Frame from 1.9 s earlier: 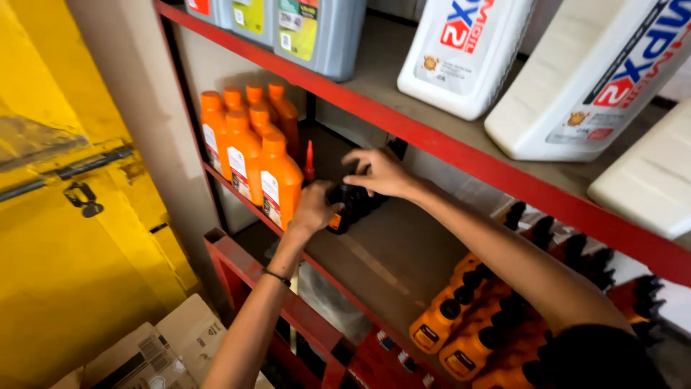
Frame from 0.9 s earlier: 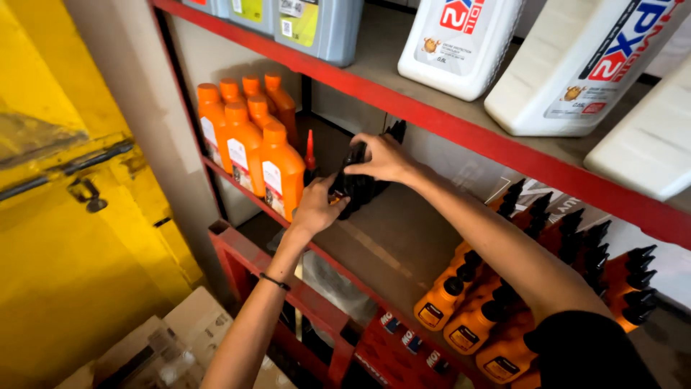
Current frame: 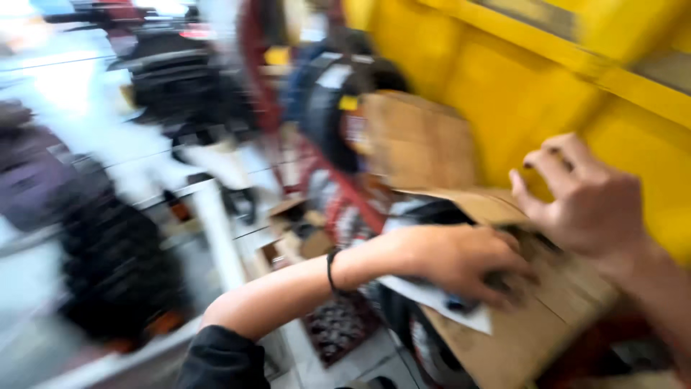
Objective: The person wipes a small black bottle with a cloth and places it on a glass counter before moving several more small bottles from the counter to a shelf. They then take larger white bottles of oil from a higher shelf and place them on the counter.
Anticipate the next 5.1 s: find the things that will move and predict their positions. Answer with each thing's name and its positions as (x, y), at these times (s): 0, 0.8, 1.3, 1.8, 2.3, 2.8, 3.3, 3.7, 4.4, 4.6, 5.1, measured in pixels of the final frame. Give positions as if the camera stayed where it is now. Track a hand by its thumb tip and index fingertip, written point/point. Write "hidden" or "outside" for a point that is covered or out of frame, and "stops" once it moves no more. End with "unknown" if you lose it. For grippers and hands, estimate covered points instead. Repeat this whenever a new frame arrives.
small black bottle with orange label: hidden (103, 215) (162, 213) (174, 198) (34, 170) (5, 198) (4, 210) (39, 209) (588, 287) outside outside
small black bottle with orange label: hidden hidden hidden hidden hidden (149, 202) (160, 200) (259, 213) (631, 263) outside outside
left hand: (507, 307)/(537, 277) (78, 321)/(97, 280) (39, 235)/(49, 212) (94, 201)/(99, 182) (47, 141)/(34, 120) outside (8, 193)/(2, 173) (74, 191)/(76, 160) (596, 274)/(598, 247) outside outside
right hand: (513, 176)/(531, 165) (124, 199)/(139, 176) (164, 191)/(153, 164) (163, 180)/(169, 164) (11, 102)/(15, 97) (156, 192)/(136, 183) (155, 193)/(155, 181) (196, 178)/(198, 163) (643, 214)/(678, 196) outside outside

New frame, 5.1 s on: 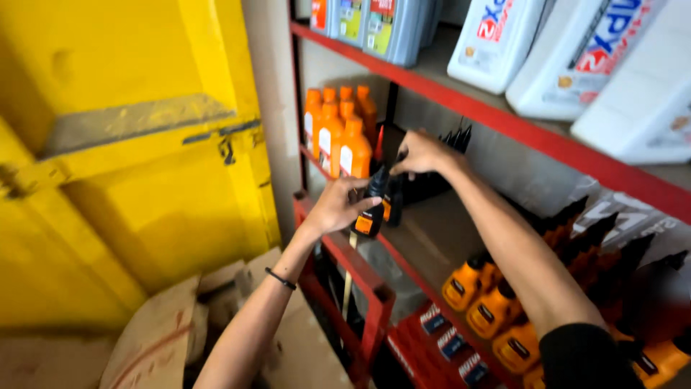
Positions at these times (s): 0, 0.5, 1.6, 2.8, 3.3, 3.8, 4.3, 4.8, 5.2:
small black bottle with orange label: (370, 207) (391, 195) (380, 195) (363, 211) stops
small black bottle with orange label: (392, 197) (404, 182) (390, 187) hidden hidden hidden hidden hidden hidden
left hand: (378, 201)/(376, 193) (395, 189)/(396, 178) (377, 193)/(377, 176) (318, 234)/(315, 212) outside unknown
right hand: (395, 172)/(402, 168) (400, 165)/(406, 162) (385, 171)/(397, 172) (340, 170)/(341, 153) outside unknown

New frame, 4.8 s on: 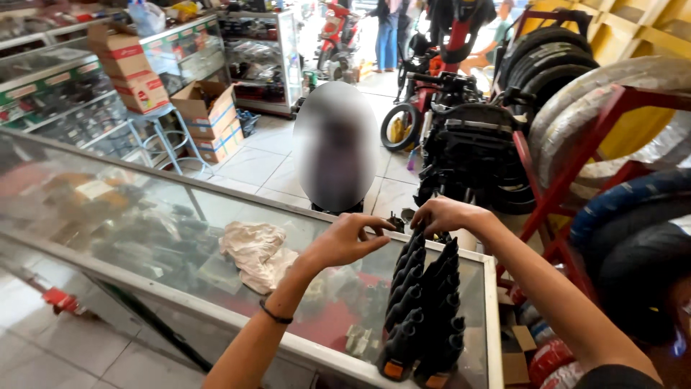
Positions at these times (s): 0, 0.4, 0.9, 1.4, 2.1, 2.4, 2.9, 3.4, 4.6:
small black bottle with orange label: (416, 240) (414, 213) (377, 217) (332, 218) (400, 189) (650, 283) hidden hidden hidden
small black bottle with orange label: hidden (429, 252) (429, 252) (410, 253) (492, 217) outside hidden hidden hidden
left hand: (387, 240)/(392, 228) (387, 224)/(383, 207) (388, 216)/(377, 195) (341, 217)/(333, 196) (394, 209)/(401, 175) (625, 315)/(674, 269) unknown
right hand: (427, 236)/(413, 227) (414, 203)/(410, 193) (400, 190)/(391, 177) (427, 249)/(410, 241) (524, 212)/(537, 200) outside unknown

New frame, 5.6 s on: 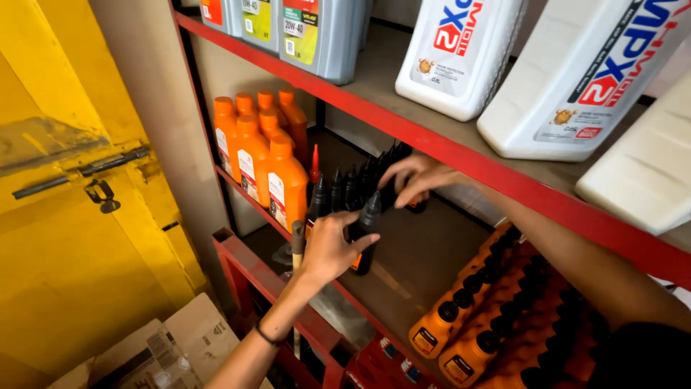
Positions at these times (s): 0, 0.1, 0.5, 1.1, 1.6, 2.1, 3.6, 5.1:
small black bottle with orange label: (365, 236) (369, 232) (388, 224) (418, 195) stops
left hand: (376, 238)/(367, 213) (379, 235)/(371, 211) (381, 233)/(381, 208) (374, 262)/(380, 243) (365, 266)/(371, 248) (358, 268)/(364, 250) outside unknown
right hand: (400, 204)/(385, 188) (389, 220)/(379, 205) (397, 200)/(402, 197) (423, 177)/(435, 162) (428, 166)/(433, 154) (436, 163)/(437, 158) outside unknown

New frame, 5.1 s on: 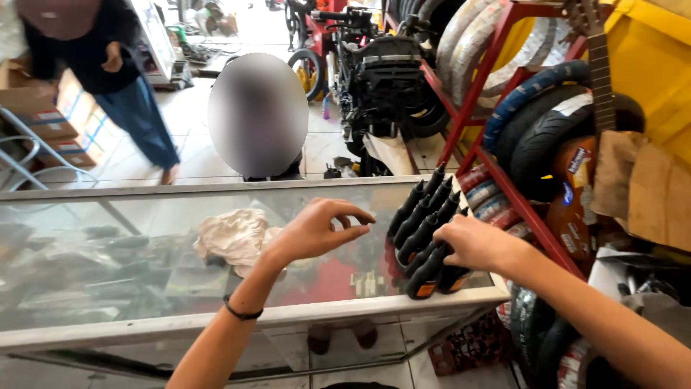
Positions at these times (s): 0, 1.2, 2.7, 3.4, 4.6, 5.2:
small black bottle with orange label: (428, 273) (391, 259) outside outside hidden hidden
small black bottle with orange label: (422, 259) (439, 257) outside hidden hidden hidden
left hand: (367, 231)/(372, 222) (390, 269)/(385, 249) outside outside unknown
right hand: (447, 259)/(440, 247) (453, 254)/(448, 234) unknown

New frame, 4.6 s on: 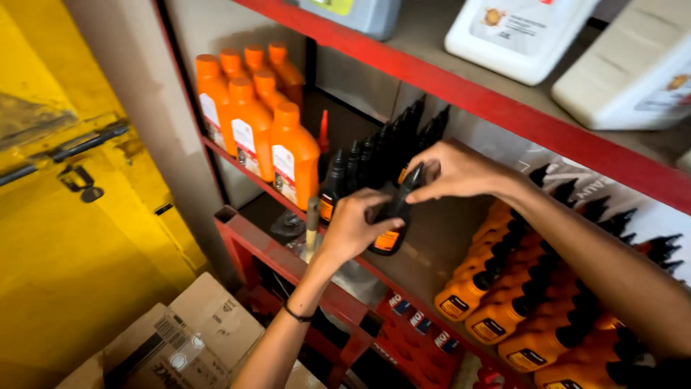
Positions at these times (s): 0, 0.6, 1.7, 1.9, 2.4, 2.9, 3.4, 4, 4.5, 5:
small black bottle with orange label: (394, 219) (417, 178) (418, 176) (413, 176) (452, 240) hidden hidden hidden hidden hidden
left hand: (399, 223)/(394, 200) (380, 239)/(383, 225) (373, 260)/(375, 246) (370, 266)/(372, 250) (362, 373)/(360, 347) unknown
right hand: (413, 201)/(409, 187) (430, 157)/(446, 157) (425, 146)/(429, 140) (424, 145)/(439, 142) (355, 320)/(358, 276) unknown

